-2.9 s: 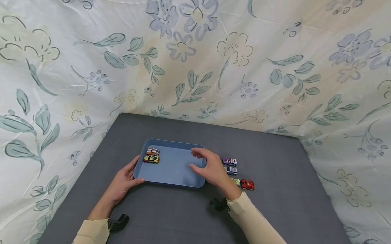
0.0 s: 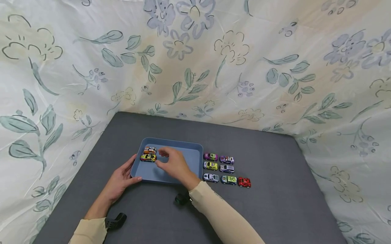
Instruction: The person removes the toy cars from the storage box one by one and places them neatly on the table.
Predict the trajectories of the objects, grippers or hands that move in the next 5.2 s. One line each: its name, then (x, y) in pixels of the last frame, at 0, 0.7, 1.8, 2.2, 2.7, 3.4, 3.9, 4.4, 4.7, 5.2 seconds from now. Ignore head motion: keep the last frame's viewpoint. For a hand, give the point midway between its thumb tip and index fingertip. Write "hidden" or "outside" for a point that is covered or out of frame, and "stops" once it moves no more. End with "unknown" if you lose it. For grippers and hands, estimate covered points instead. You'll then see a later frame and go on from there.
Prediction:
yellow and black toy car: (148, 157) (148, 157) (149, 158) (150, 158) (152, 158) (160, 159) (166, 158) (170, 157) (173, 156) (180, 156)
right hand: (157, 157) (155, 157) (152, 159) (154, 159) (156, 159) (164, 160) (170, 160) (174, 158) (177, 157) (184, 158)

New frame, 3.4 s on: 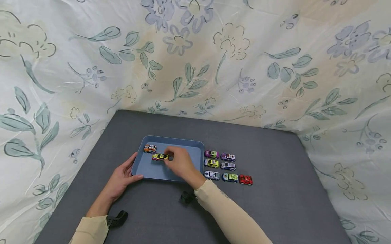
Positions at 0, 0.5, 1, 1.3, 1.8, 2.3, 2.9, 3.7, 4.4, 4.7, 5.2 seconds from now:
yellow and black toy car: (160, 157) (166, 156) (170, 155) (174, 154) (180, 154) (187, 154) (194, 154) (208, 154) (224, 156) (228, 157) (234, 158)
right hand: (165, 158) (170, 158) (174, 156) (177, 155) (184, 155) (192, 155) (200, 155) (213, 156) (230, 157) (234, 158) (241, 160)

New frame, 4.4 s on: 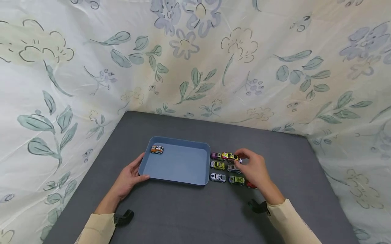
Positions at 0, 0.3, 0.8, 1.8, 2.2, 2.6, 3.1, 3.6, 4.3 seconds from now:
yellow and black toy car: (230, 157) (234, 158) (240, 159) (250, 166) (251, 166) (251, 171) (251, 173) (251, 172) (251, 176)
right hand: (236, 158) (240, 159) (248, 161) (257, 167) (259, 169) (259, 172) (258, 173) (258, 173) (259, 167)

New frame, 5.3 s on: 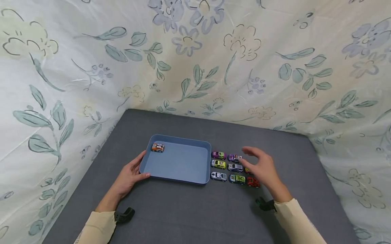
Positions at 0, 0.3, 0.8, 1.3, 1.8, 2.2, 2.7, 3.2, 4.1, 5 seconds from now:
right hand: (243, 155) (238, 153) (229, 150) (221, 150) (214, 150) (209, 152) (203, 149) (196, 149) (187, 146) (176, 148)

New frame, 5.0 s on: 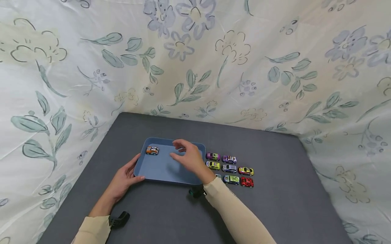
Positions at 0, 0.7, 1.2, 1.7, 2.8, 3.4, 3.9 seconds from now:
right hand: (172, 149) (168, 150) (165, 149) (163, 149) (157, 148) stops

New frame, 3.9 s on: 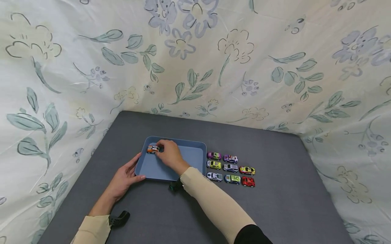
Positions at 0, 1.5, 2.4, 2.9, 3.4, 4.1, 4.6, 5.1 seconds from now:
orange and white toy car: (153, 149) (170, 151) (187, 150) (197, 147) (215, 149) (235, 151) (245, 156) hidden
right hand: (156, 150) (173, 152) (191, 151) (202, 149) (220, 151) (241, 153) (251, 158) unknown

